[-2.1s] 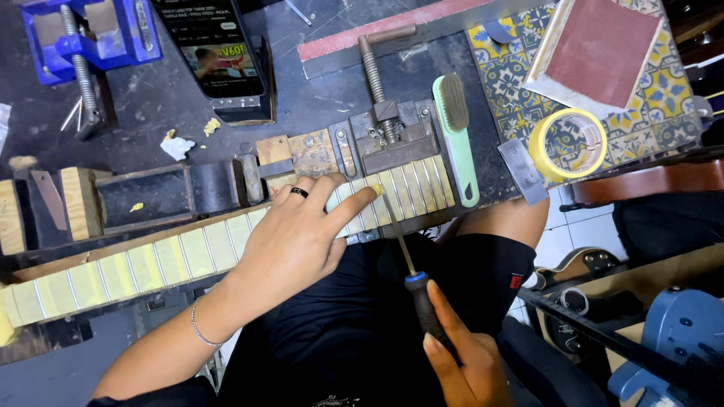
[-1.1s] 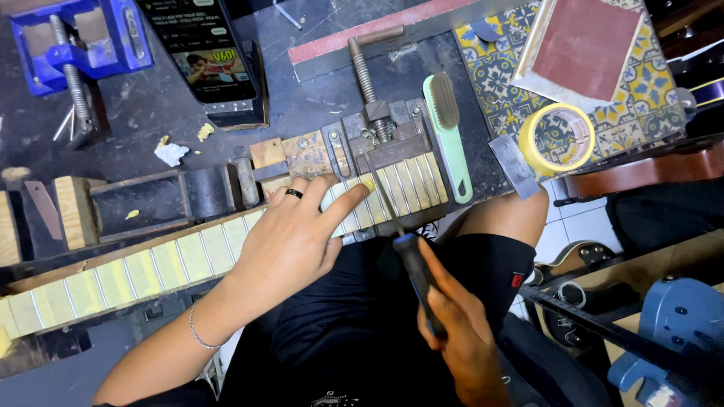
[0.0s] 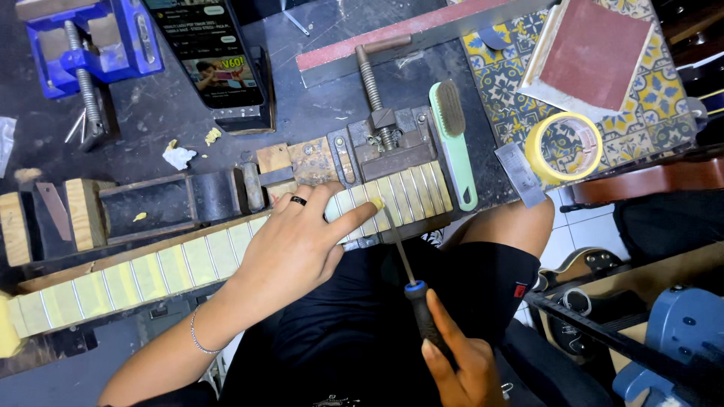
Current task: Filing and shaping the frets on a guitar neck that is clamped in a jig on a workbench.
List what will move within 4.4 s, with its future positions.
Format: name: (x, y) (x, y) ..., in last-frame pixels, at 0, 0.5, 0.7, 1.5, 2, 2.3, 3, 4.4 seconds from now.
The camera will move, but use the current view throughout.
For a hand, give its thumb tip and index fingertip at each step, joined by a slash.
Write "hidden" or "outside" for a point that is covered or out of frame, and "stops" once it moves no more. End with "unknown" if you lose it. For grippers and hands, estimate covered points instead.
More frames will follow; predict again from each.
fret file with black and blue handle: (416, 289) (416, 291) (399, 240) (402, 253) (399, 242) (412, 284) (399, 240) (403, 260)
right hand: (430, 345)/(430, 295) (428, 345)/(433, 296) (411, 294)/(414, 244) (413, 309)/(417, 254) (409, 300)/(412, 246) (423, 342)/(427, 291) (413, 298)/(413, 244) (410, 314)/(418, 265)

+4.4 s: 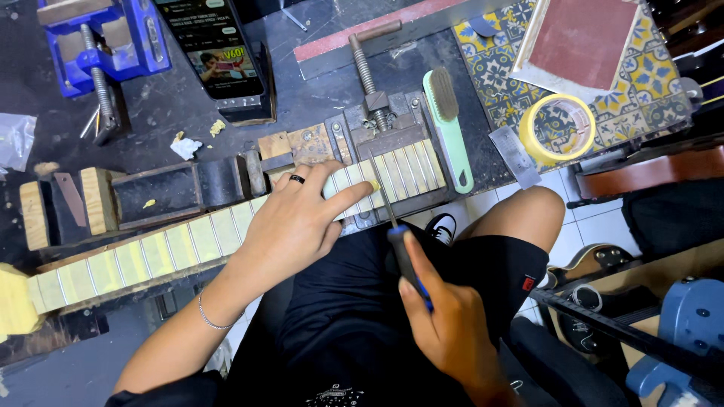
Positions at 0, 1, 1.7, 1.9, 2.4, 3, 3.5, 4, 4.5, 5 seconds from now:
fret file with black and blue handle: (398, 233) (399, 237) (400, 222) (417, 259) (410, 236) (415, 255) (407, 222) (406, 239) (416, 251) (416, 247)
left hand: (331, 217)/(364, 188) (331, 218)/(363, 187) (337, 211)/(368, 200) (332, 211)/(369, 200) (338, 209)/(368, 199) (340, 210)/(368, 198) (327, 210)/(367, 203) (327, 210)/(368, 203) (328, 211)/(370, 208) (328, 210)/(370, 209)
right hand: (405, 286)/(412, 237) (405, 288)/(410, 240) (420, 269)/(416, 221) (438, 304)/(431, 258) (436, 282)/(425, 235) (435, 304)/(430, 256) (431, 267)/(423, 220) (431, 284)/(422, 238) (438, 298)/(431, 250) (438, 295)/(431, 249)

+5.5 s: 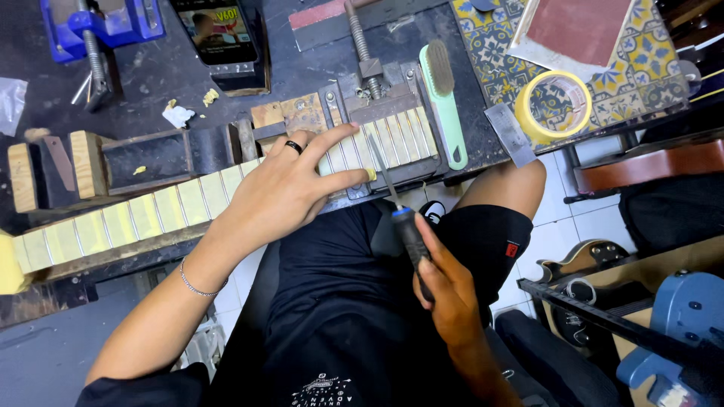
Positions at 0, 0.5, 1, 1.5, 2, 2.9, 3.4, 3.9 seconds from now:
fret file with black and blue handle: (403, 216) (408, 218) (405, 227) (402, 228) (399, 227) (390, 229) (386, 212) (388, 219)
left hand: (328, 176)/(360, 175) (325, 176)/(356, 174) (319, 175)/(361, 172) (321, 173)/(359, 166) (324, 179)/(355, 155) (323, 190)/(352, 151) (317, 186)/(350, 147) (317, 175)/(351, 144)
right hand: (425, 261)/(420, 217) (430, 264)/(425, 217) (424, 276)/(420, 229) (420, 279)/(414, 232) (418, 279)/(413, 230) (393, 281)/(393, 241) (388, 264)/(391, 223) (393, 269)/(394, 229)

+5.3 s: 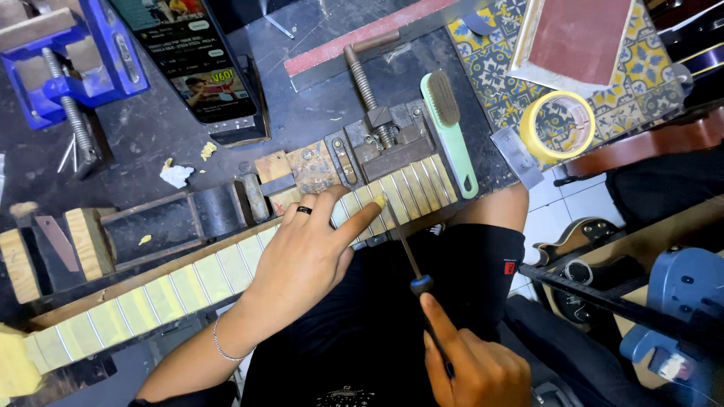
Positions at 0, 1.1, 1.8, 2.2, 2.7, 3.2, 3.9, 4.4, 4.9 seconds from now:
fret file with black and blue handle: (422, 285) (418, 278) (419, 279) (421, 283) (426, 293) (427, 295) (415, 267) (418, 277) (420, 278)
left hand: (336, 239)/(372, 207) (338, 240)/(370, 207) (339, 241)/(371, 206) (339, 237)/(376, 215) (338, 237)/(377, 214) (337, 235)/(379, 223) stops
right hand: (432, 333)/(430, 296) (427, 328)/(430, 292) (429, 331)/(433, 292) (431, 335)/(437, 297) (437, 341)/(441, 304) (438, 345)/(442, 309) (424, 318)/(429, 280) (428, 327)/(432, 289) (427, 326)/(434, 291)

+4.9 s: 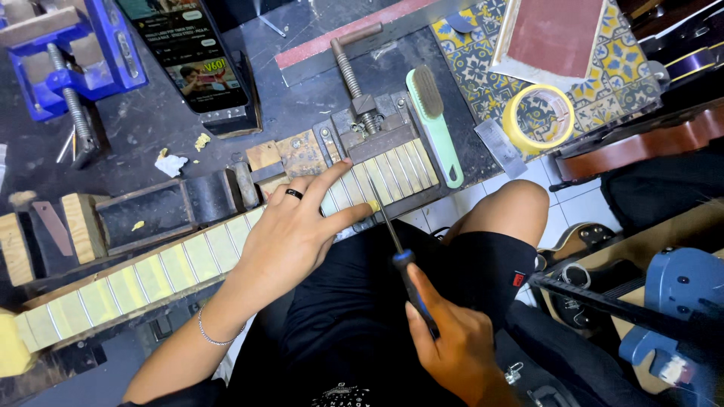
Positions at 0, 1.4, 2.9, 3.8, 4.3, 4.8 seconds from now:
fret file with black and blue handle: (404, 259) (407, 265) (403, 252) (405, 229) (419, 284) (420, 264)
right hand: (412, 307)/(417, 270) (415, 310)/(416, 280) (407, 297)/(410, 265) (419, 280)/(420, 238) (438, 334)/(427, 290) (444, 311)/(433, 267)

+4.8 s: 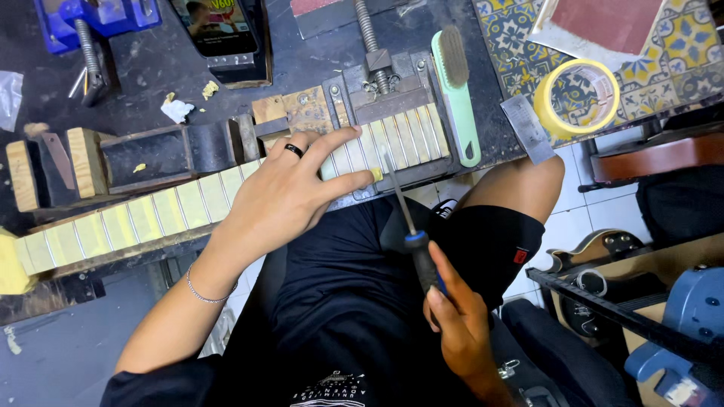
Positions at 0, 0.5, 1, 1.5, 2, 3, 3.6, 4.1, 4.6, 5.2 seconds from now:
fret file with black and blue handle: (416, 241) (414, 227) (404, 220) (404, 231) (407, 248) (407, 245) (399, 214) (395, 200) (397, 197) (402, 192)
left hand: (326, 177)/(364, 175) (326, 176)/(364, 176) (328, 175)/(366, 175) (325, 174)/(366, 174) (325, 178)/(367, 178) (330, 176)/(363, 167) (327, 179)/(363, 161) stops
right hand: (434, 292)/(430, 245) (432, 278)/(430, 232) (416, 274)/(417, 230) (413, 288)/(417, 242) (413, 303)/(418, 260) (415, 299)/(418, 255) (408, 270)/(411, 223) (405, 254)/(408, 209) (406, 250)/(410, 206) (423, 243)/(418, 196)

